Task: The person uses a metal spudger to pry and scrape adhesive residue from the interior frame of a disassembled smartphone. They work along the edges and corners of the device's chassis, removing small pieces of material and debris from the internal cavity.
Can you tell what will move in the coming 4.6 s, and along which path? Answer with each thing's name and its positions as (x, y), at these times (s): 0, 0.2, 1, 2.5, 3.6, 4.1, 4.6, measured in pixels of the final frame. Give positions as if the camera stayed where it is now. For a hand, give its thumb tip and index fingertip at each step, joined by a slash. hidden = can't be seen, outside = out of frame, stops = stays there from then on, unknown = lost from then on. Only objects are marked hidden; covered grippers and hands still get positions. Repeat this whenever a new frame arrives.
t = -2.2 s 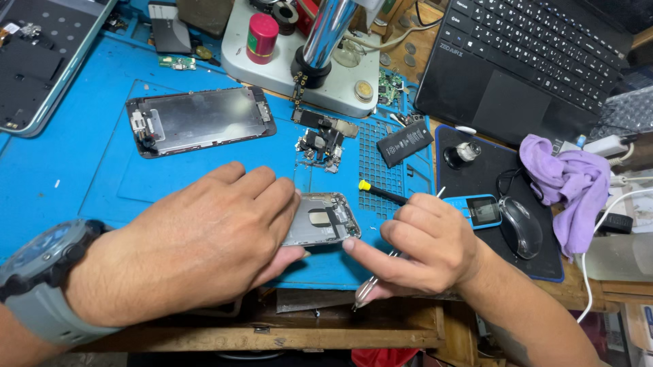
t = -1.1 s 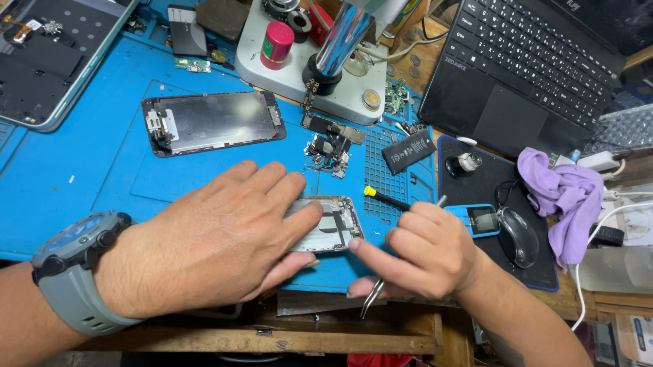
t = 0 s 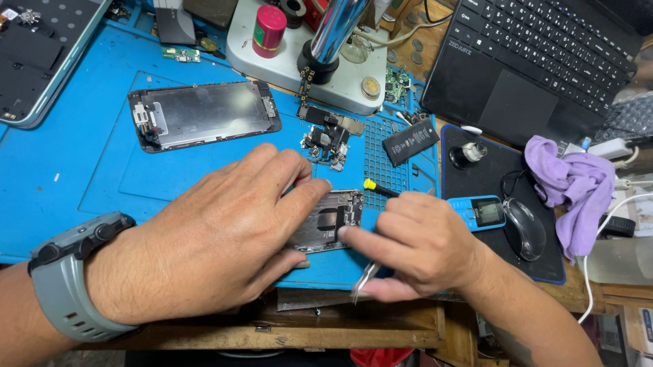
curved metal tweezers: (371, 270) (374, 235) (374, 224) (355, 231) (370, 226) stops
left hand: (294, 263)/(321, 189) (295, 263)/(321, 187) (303, 267)/(315, 206) (293, 260)/(289, 188) (296, 258)/(288, 192) (295, 259)/(289, 187) (296, 258)/(290, 186)
right hand: (359, 284)/(351, 232) (383, 239)/(377, 217) (360, 238)/(366, 226) (358, 230)/(373, 220) (369, 224)/(387, 213) stops

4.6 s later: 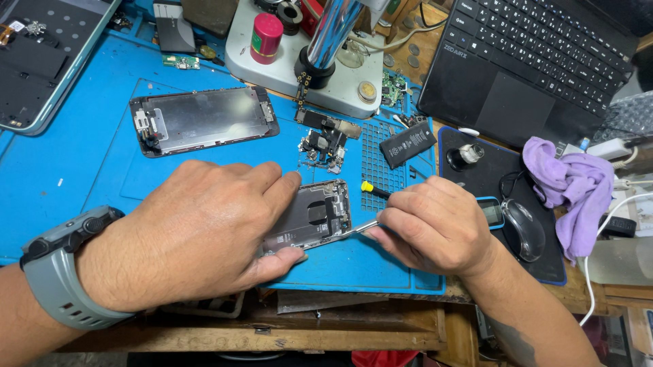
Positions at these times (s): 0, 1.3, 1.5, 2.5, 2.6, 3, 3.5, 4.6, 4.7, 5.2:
open smartphone chassis: (308, 215) (311, 216) (318, 214) (324, 198) (323, 197) (315, 196) stops
curved metal tweezers: (366, 226) (367, 224) (371, 220) (367, 210) (366, 208) (372, 199) (380, 181) (367, 177) stops
left hand: (293, 259)/(287, 189) (291, 258)/(303, 183) (297, 250)/(316, 175) (294, 233)/(321, 163) (296, 231)/(317, 161) (297, 233)/(306, 160) (293, 233)/(305, 160) (297, 230)/(300, 154) stops
right hand: (366, 224)/(383, 214) (369, 225)/(384, 211) (371, 225)/(386, 209) (364, 215)/(382, 200) (362, 214)/(382, 201) (371, 204)/(387, 192) (374, 187)/(395, 175) (366, 183)/(381, 174) stops

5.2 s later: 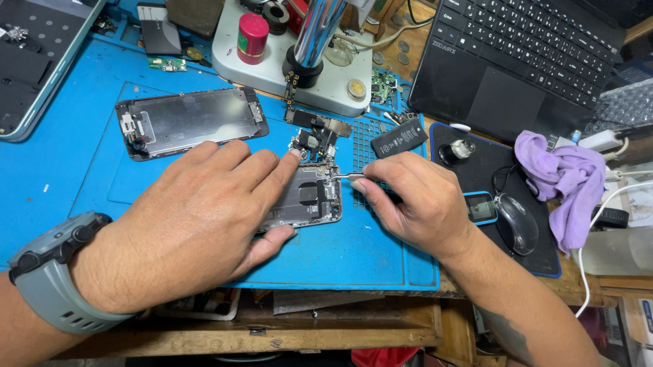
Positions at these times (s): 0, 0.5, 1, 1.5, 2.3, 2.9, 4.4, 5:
black screwdriver with yellow cap: (365, 192) (365, 192) (365, 192) (365, 192) (365, 192) (354, 193) (362, 161) (366, 163)
right hand: (356, 183)/(370, 173) (355, 182)/(367, 171) (353, 182)/(365, 172) (353, 184)/(363, 175) (351, 185)/(361, 174) stops

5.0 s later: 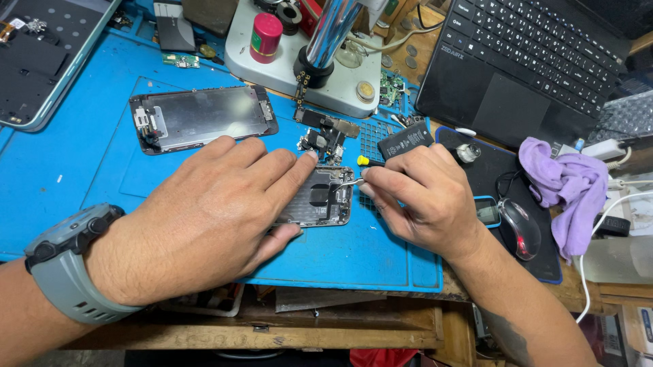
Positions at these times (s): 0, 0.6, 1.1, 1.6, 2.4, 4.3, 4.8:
curved metal tweezers: (358, 181) (358, 187) (357, 188) (356, 188) (353, 195) stops
left hand: (295, 233)/(309, 155) (292, 234)/(320, 172) (293, 236)/(320, 183) (291, 236)/(321, 186) stops
right hand: (366, 189)/(367, 177) (365, 193)/(368, 179) (364, 193)/(366, 181) (365, 195)/(366, 181) (361, 201)/(364, 190) (356, 208)/(359, 195) (357, 207)/(362, 194)

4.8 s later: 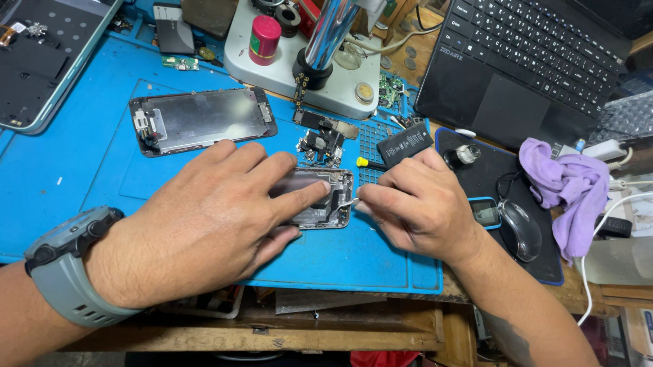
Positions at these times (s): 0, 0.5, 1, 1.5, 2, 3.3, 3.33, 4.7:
curved metal tweezers: (353, 201) (359, 198) (366, 191) (366, 193) (369, 188) (360, 194) (360, 193) (355, 203)
left hand: (293, 239)/(323, 188) (292, 238)/(322, 187) (292, 237)/(322, 187) (293, 237)/(323, 187) (291, 237)/(322, 188) (291, 239)/(321, 189) (290, 239)/(321, 189) (296, 236)/(296, 189)
right hand: (358, 208)/(363, 195) (364, 205)/(369, 193) (372, 198)/(376, 190) (371, 197)/(376, 189) (371, 192)/(381, 183) (365, 199)/(372, 187) (366, 199)/(372, 187) (358, 208)/(369, 197)

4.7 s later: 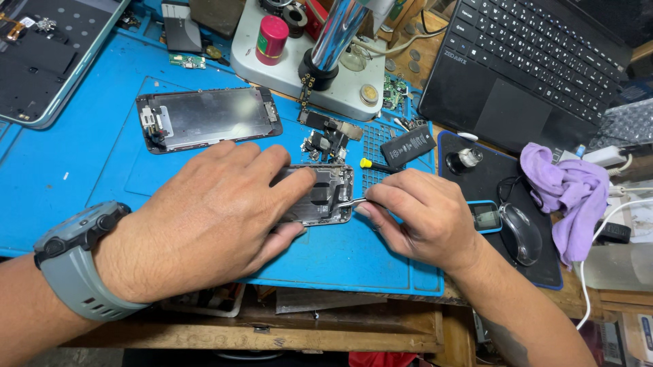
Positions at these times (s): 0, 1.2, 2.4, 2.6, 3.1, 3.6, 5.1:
right hand: (360, 207)/(371, 196) (358, 210)/(364, 198) (352, 215)/(359, 200) (352, 214)/(361, 199) (354, 217)/(357, 201) (352, 218)/(357, 201) (361, 215)/(369, 195)

